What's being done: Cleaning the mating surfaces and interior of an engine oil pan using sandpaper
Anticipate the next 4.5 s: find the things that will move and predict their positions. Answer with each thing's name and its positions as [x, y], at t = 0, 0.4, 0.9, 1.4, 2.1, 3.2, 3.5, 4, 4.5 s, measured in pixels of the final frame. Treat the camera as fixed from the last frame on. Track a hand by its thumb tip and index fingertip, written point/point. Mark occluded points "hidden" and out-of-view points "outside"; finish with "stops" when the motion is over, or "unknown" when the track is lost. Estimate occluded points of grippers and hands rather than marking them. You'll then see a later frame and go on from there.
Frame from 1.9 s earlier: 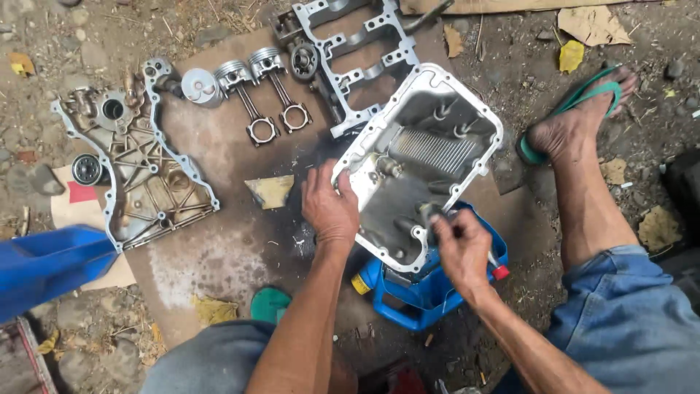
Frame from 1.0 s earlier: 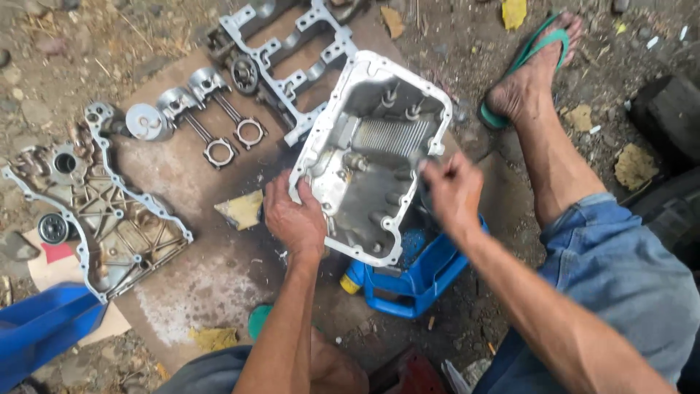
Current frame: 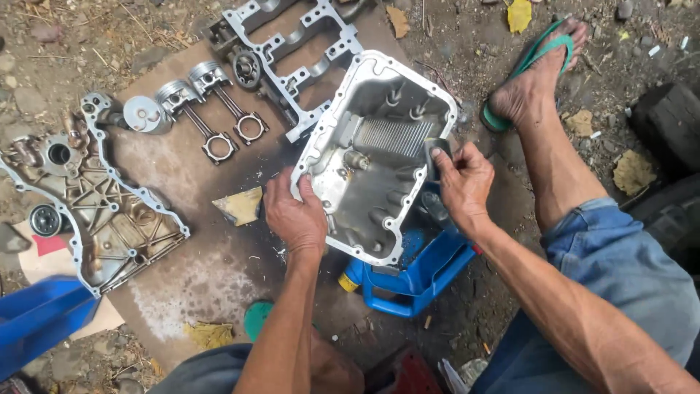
gray piece of sandpaper: [436, 154] [439, 159] [450, 129] [426, 175] [432, 170] [434, 156] [410, 184] [387, 235] [395, 210]
right hand: [435, 153]/[451, 168] [431, 153]/[451, 170] [446, 125]/[465, 140] [426, 171]/[442, 190] [425, 161]/[445, 176] [430, 149]/[449, 168] [406, 177]/[429, 194] [384, 233]/[407, 250] [394, 209]/[414, 225]

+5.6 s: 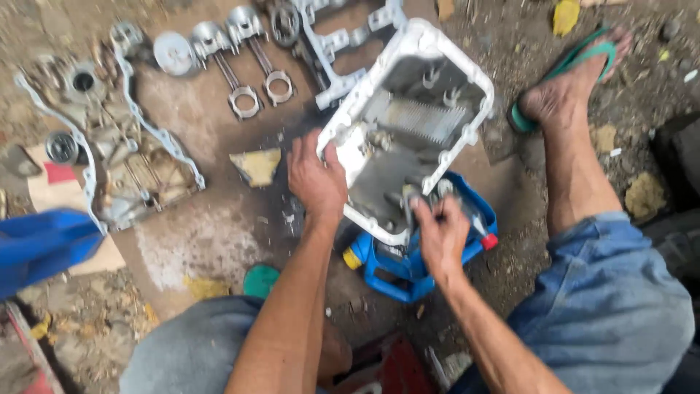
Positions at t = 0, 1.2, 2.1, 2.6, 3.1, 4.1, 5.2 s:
silver aluminum oil pan: [406, 130] [418, 167] [420, 174] [427, 154] [421, 153] [399, 156] [404, 161]
gray piece of sandpaper: [412, 201] [419, 174] [410, 169] [404, 160] [413, 169] hidden [350, 143]
left hand: [333, 143]/[323, 133] [324, 196]/[306, 163] [367, 151]/[372, 134] [376, 138]/[388, 129] [408, 177]/[431, 148] [355, 148]/[358, 113] [350, 144]/[338, 138]
right hand: [413, 201]/[433, 221] [420, 180]/[428, 185] [417, 178]/[417, 186] [404, 166]/[407, 176] [413, 159]/[408, 165] [415, 165]/[429, 155] [432, 161]/[439, 161]

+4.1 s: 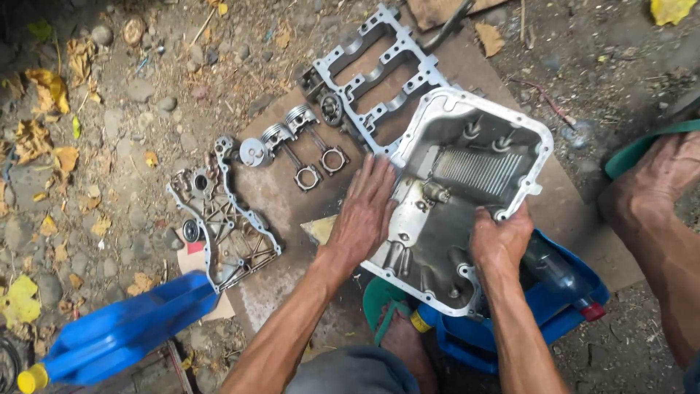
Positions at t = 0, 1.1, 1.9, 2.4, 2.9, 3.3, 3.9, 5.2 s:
silver aluminum oil pan: [459, 199] [471, 202] [462, 204] [460, 204] [457, 207] [461, 203] [463, 202] [481, 204]
gray piece of sandpaper: hidden [391, 194] [404, 144] [419, 117] [417, 121] [409, 141] [364, 236] [404, 202]
left hand: [395, 199]/[394, 167] [390, 195]/[380, 191] [406, 146]/[391, 155] [418, 115]/[404, 127] [416, 118]/[402, 127] [409, 139]/[395, 148] [362, 236]/[358, 244] [402, 196]/[389, 206]
right hand: [478, 207]/[496, 195] [502, 201]/[515, 200] [499, 199]/[509, 202] [497, 199]/[507, 199] [498, 198]/[506, 199] [500, 200]/[511, 198] [501, 200]/[514, 205] [515, 201]/[527, 199]

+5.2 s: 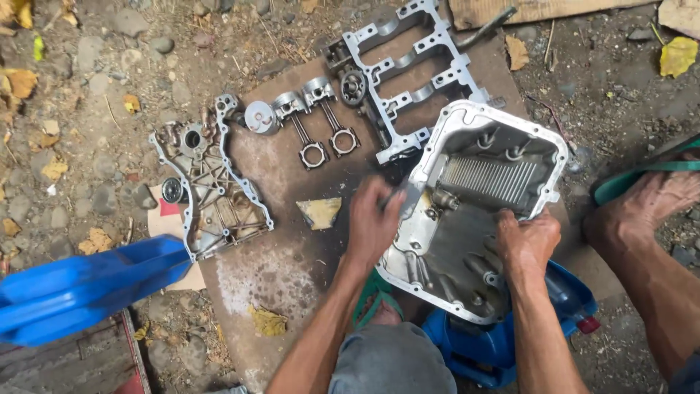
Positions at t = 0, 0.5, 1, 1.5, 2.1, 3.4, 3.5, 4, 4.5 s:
silver aluminum oil pan: [475, 210] [474, 208] [476, 205] [481, 206] [487, 199] [478, 201] [480, 206] [477, 205] [473, 197]
gray piece of sandpaper: [406, 199] [388, 223] [404, 207] [392, 236] [382, 247] [355, 206] [348, 211] [348, 223] [360, 221]
left hand: [404, 193]/[389, 202] [387, 220]/[374, 231] [407, 203]/[394, 211] [394, 235]/[378, 245] [379, 249]/[366, 257] [351, 206]/[350, 219] [345, 211]/[347, 224] [348, 223]/[347, 241] [355, 219]/[358, 233]
right hand: [509, 212]/[519, 211] [508, 208]/[521, 208] [509, 205]/[521, 203] [512, 207]/[521, 208] [512, 215]/[521, 214] [485, 222]/[506, 231] [485, 227]/[510, 237] [463, 218]/[479, 229] [475, 231]/[477, 228]

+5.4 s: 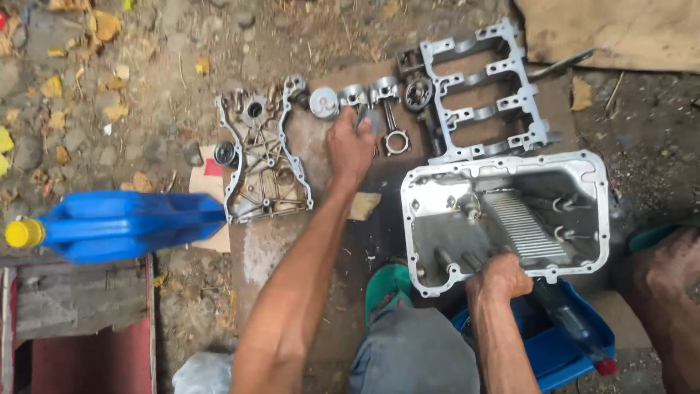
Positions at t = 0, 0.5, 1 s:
silver aluminum oil pan: [504, 221] [522, 205] [532, 224]
gray piece of sandpaper: [364, 116] [397, 133] [541, 283]
left hand: [366, 122]/[360, 129] [394, 131]/[391, 129] [532, 289]/[535, 274]
right hand: [499, 225]/[511, 252] [618, 255]/[551, 261] [551, 300]/[544, 305]

